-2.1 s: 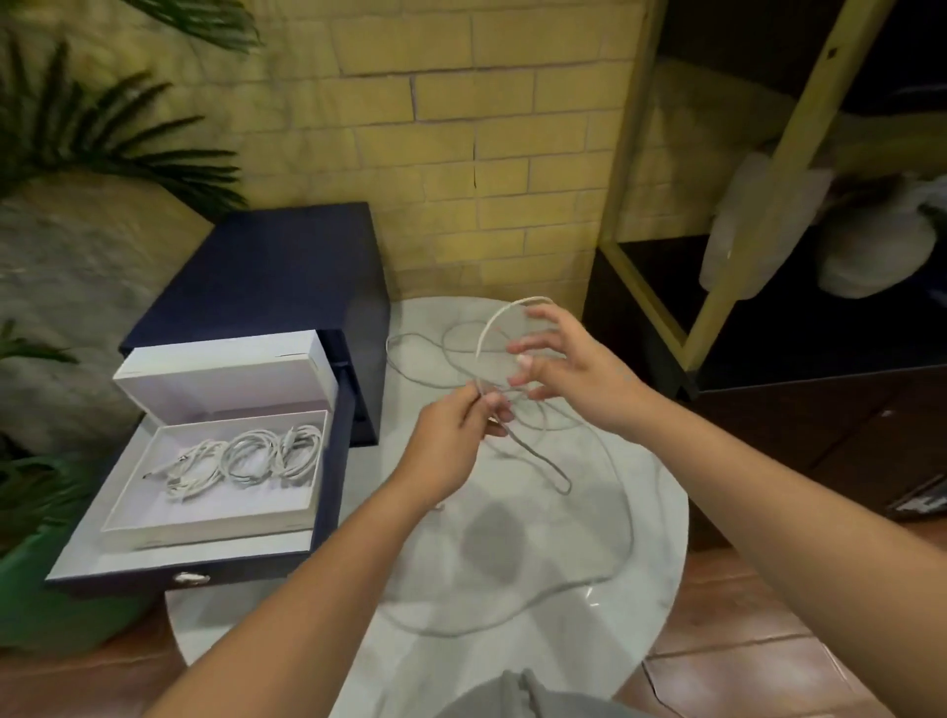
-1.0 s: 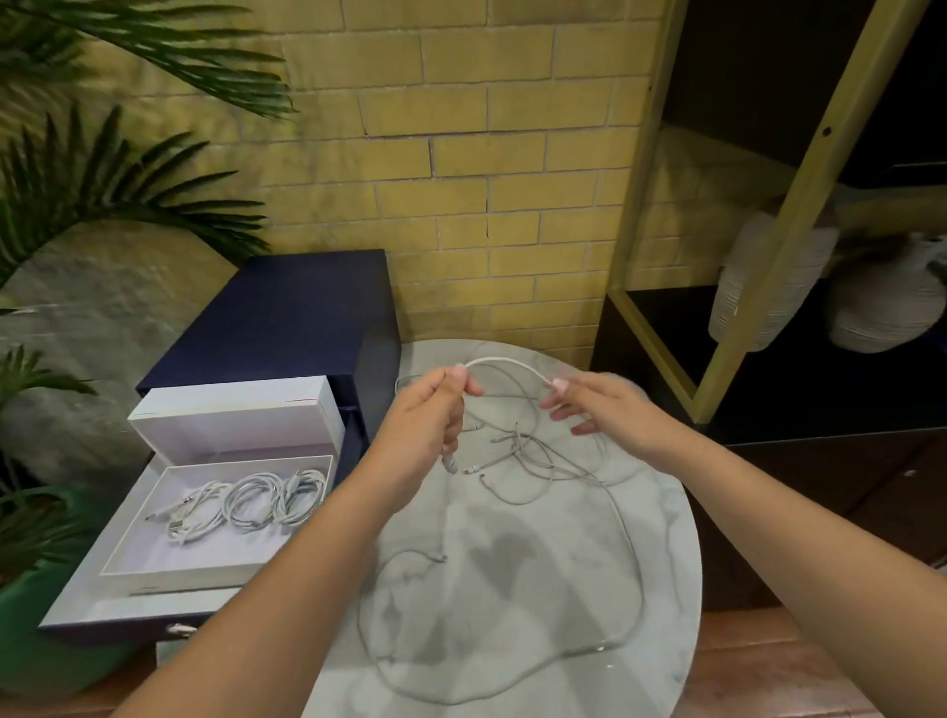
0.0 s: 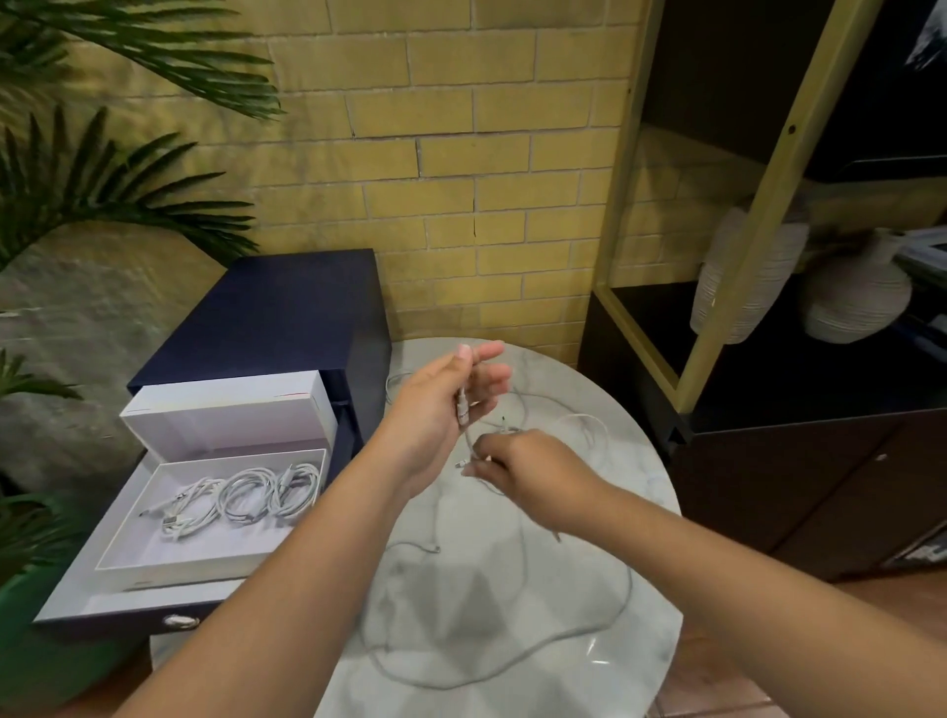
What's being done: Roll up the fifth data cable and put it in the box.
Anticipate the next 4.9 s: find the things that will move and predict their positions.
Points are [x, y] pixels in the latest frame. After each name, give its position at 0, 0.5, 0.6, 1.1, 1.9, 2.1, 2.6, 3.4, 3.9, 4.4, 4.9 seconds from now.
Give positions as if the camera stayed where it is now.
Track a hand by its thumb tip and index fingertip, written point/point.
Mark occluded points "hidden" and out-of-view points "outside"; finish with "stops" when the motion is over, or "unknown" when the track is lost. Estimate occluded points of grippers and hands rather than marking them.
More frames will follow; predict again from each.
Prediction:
white data cable: [473, 447] [483, 444] [487, 436] [505, 384] [469, 422] [474, 416] [497, 431] [476, 387] [475, 398] [502, 432] [473, 396]
left hand: [468, 348]/[506, 349] [469, 425]/[488, 432] [475, 424]/[495, 443] [477, 390]/[502, 422] [464, 363]/[473, 328] [468, 387]/[481, 363] [486, 412]/[501, 432] [478, 368]/[506, 352] [469, 404]/[481, 385] [504, 440]/[506, 459] [472, 369]/[508, 360]
right hand: [461, 464]/[483, 477] [492, 428]/[501, 431] [499, 409]/[504, 414] [517, 375]/[520, 382] [488, 475]/[481, 464] [510, 450]/[507, 449] [516, 408]/[523, 413] [516, 431]/[512, 434] [506, 436]/[502, 428] [526, 395]/[529, 402] [522, 423]/[520, 437]

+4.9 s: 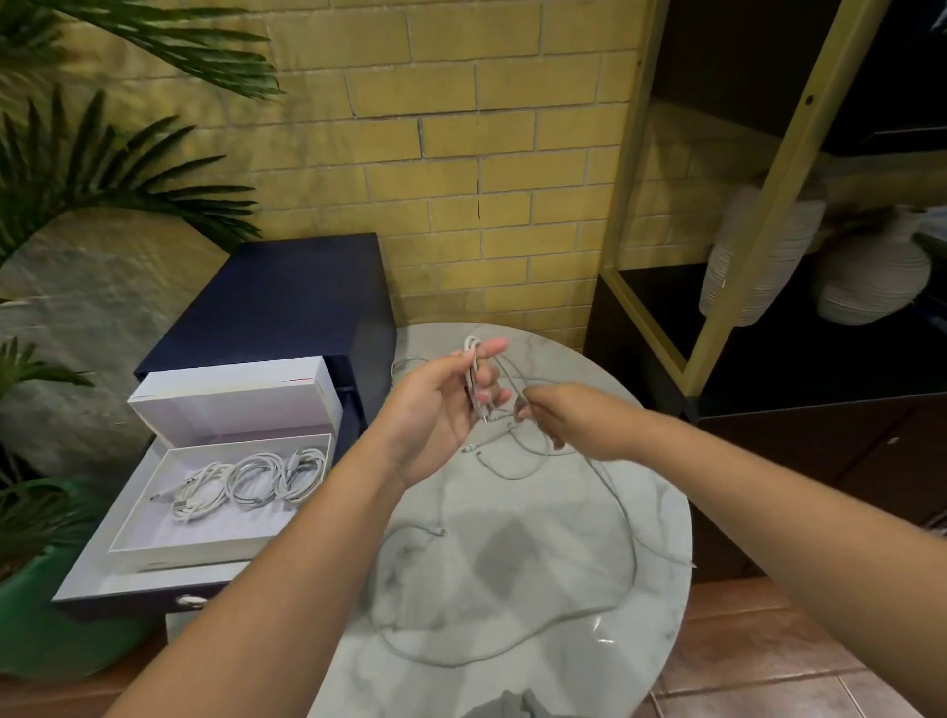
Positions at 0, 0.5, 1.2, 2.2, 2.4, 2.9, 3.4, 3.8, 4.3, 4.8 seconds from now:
white data cable: [476, 380] [481, 416] [507, 410] [495, 406] [492, 414] [495, 449] [492, 447] [493, 429] [497, 421] [483, 423]
left hand: [476, 354]/[512, 344] [468, 426]/[481, 427] [513, 404]/[511, 449] [485, 367]/[491, 421] [484, 366]/[483, 404] [503, 418]/[500, 430] [483, 412]/[497, 432] [485, 397]/[496, 424] [494, 390]/[489, 413] [479, 388]/[482, 412]
right hand: [526, 408]/[524, 422] [530, 427]/[520, 429] [523, 386]/[519, 387] [492, 412]/[483, 396] [492, 426]/[479, 409] [503, 450]/[487, 405] [496, 447]/[498, 404] [496, 422]/[490, 395] [503, 409]/[495, 396] [484, 415]/[479, 441]

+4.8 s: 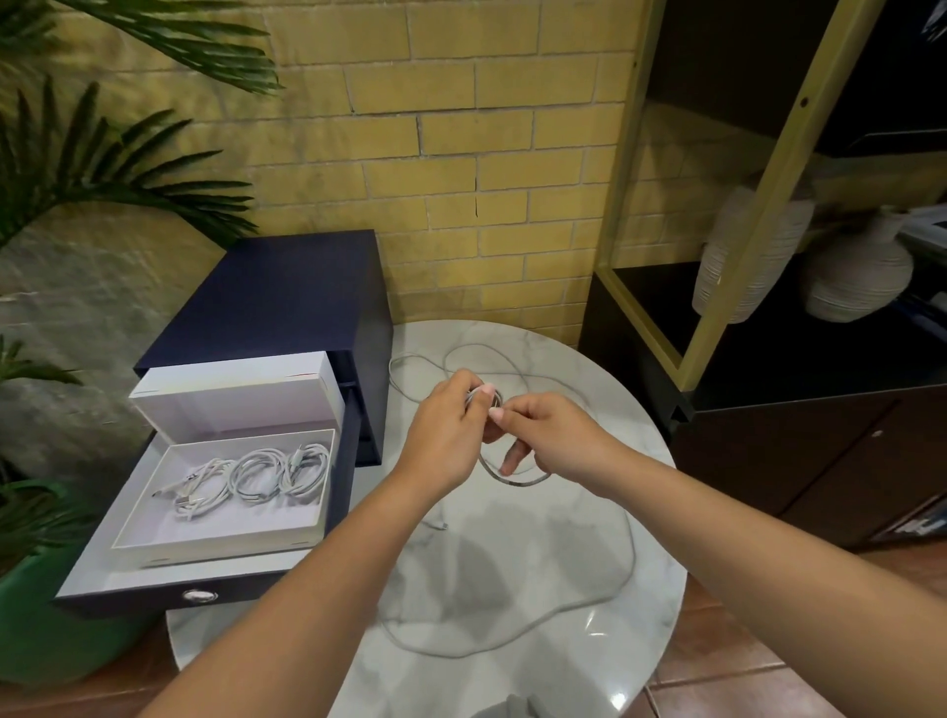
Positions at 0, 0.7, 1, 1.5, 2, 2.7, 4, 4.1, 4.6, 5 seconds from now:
white data cable: [490, 416] [495, 438] [498, 435] [491, 453] [490, 422] [498, 432] [494, 400] [495, 396] [505, 406] [504, 411]
left hand: [486, 381]/[489, 405] [496, 399]/[496, 429] [496, 391]/[495, 421] [504, 403]/[492, 445] [486, 378]/[509, 406] [492, 410]/[499, 408] [490, 378]/[497, 397] [489, 374]/[496, 395] [497, 382]/[489, 388] [493, 382]/[485, 390]
right hand: [491, 408]/[486, 434] [495, 437]/[503, 463] [494, 438]/[495, 453] [508, 417]/[508, 418] [485, 424]/[471, 396] [504, 410]/[496, 370] [504, 406]/[511, 409] [502, 407]/[508, 412] [517, 397]/[516, 411] [517, 387]/[512, 401]

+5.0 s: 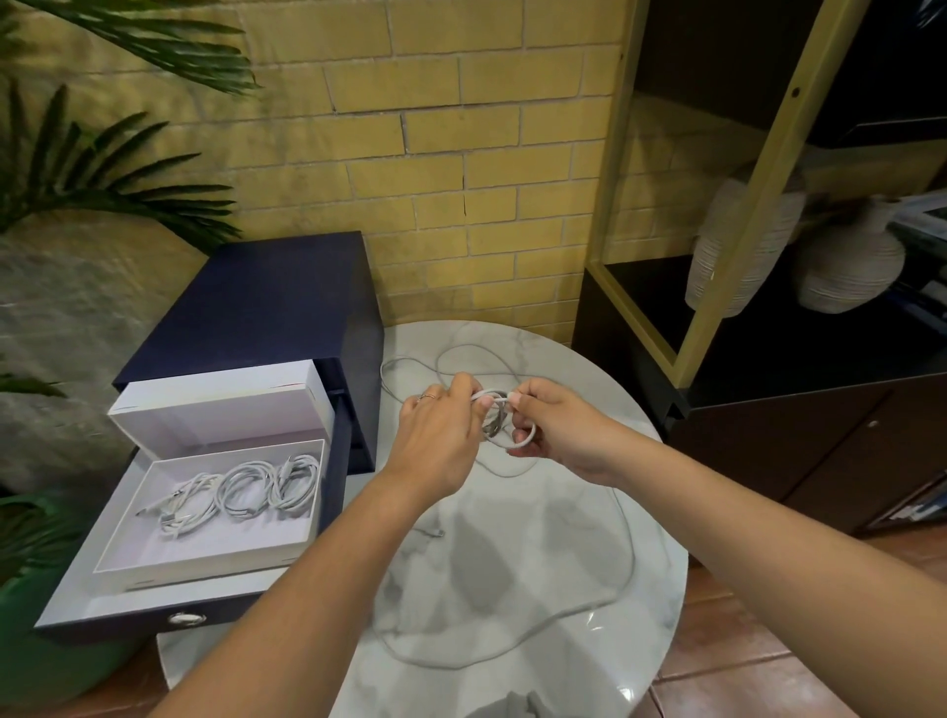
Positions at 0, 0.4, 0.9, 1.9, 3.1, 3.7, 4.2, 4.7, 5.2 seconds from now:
white data cable: [497, 417] [473, 425] [485, 403] [497, 400] [468, 397] [476, 409] [470, 396] [470, 391] [475, 399]
left hand: [485, 388]/[477, 396] [464, 389]/[463, 420] [473, 379]/[490, 399] [489, 399]/[501, 408] [486, 406]/[494, 400] [467, 389]/[474, 395] [463, 388]/[469, 398] [460, 384]/[468, 400] [479, 406]/[472, 418]
right hand: [509, 392]/[505, 407] [518, 409]/[514, 414] [501, 390]/[495, 393] [502, 383]/[502, 372] [488, 407]/[490, 372] [500, 421]/[492, 394] [496, 399]/[504, 409] [496, 404]/[495, 410] [488, 405]/[499, 389]

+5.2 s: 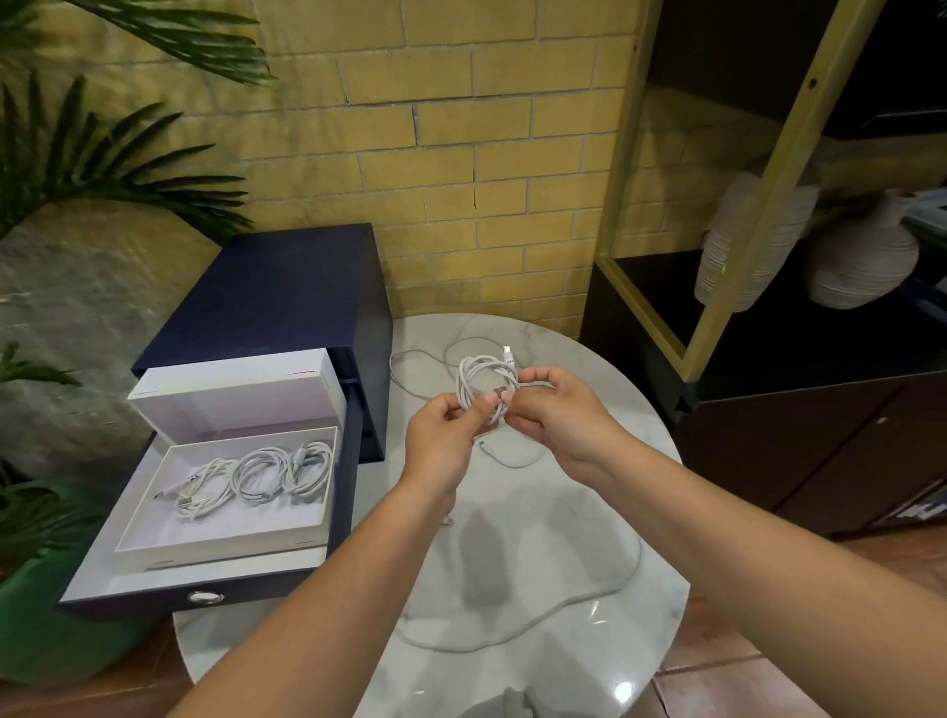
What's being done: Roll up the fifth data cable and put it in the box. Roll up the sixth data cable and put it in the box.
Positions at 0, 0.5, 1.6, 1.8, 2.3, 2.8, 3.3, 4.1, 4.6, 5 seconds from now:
white data cable: [487, 388] [494, 387] [350, 429] [267, 453] [191, 483] stops
white data cable: [626, 586] [626, 586] [626, 586] [626, 586] [626, 586] [626, 586] [626, 586] [626, 586] [600, 597] [589, 599]
left hand: [491, 394]/[483, 406] [489, 390]/[498, 394] [343, 407]/[336, 401] [254, 437]/[255, 426] [180, 454]/[173, 459] [181, 454]/[177, 460] [181, 456]/[179, 453] [282, 498]/[305, 487] [442, 614]/[464, 594] [446, 644]/[447, 626]
right hand: [500, 394]/[510, 378] [510, 396]/[517, 380] [361, 428]/[359, 411] [274, 448]/[276, 430] [258, 462]/[259, 449] [313, 481]/[293, 461] [320, 478]/[298, 461] [405, 546]/[403, 542] [496, 649]/[486, 619] [532, 615]/[520, 618]

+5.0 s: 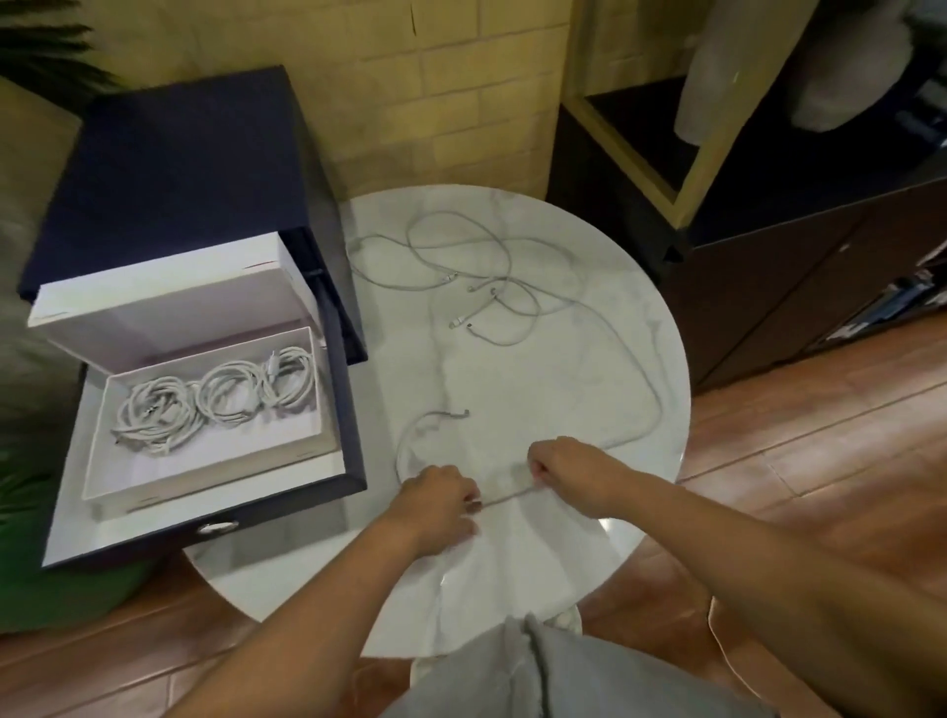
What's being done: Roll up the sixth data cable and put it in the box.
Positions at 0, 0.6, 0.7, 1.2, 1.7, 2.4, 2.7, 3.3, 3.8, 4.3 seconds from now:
white data cable: [592, 452] [640, 255] [676, 197] [661, 201] [533, 348] [490, 339] [505, 290] [498, 247] [478, 259] [453, 295]
left hand: [477, 515]/[472, 500] [499, 331]/[496, 361] [487, 314]/[488, 352] [475, 254]/[510, 283] [462, 239]/[484, 214] [451, 300]/[469, 316] [482, 303]/[488, 346] [472, 261]/[496, 295] [447, 197]/[474, 176] [426, 268]/[436, 241]
right hand: [552, 474]/[542, 479] [592, 269]/[584, 281] [624, 217]/[613, 236] [602, 239]/[595, 241] [509, 363]/[504, 366] [501, 334]/[492, 340] [513, 301]/[501, 295] [496, 258]/[516, 275] [499, 294]/[491, 310] [513, 323]/[461, 323]

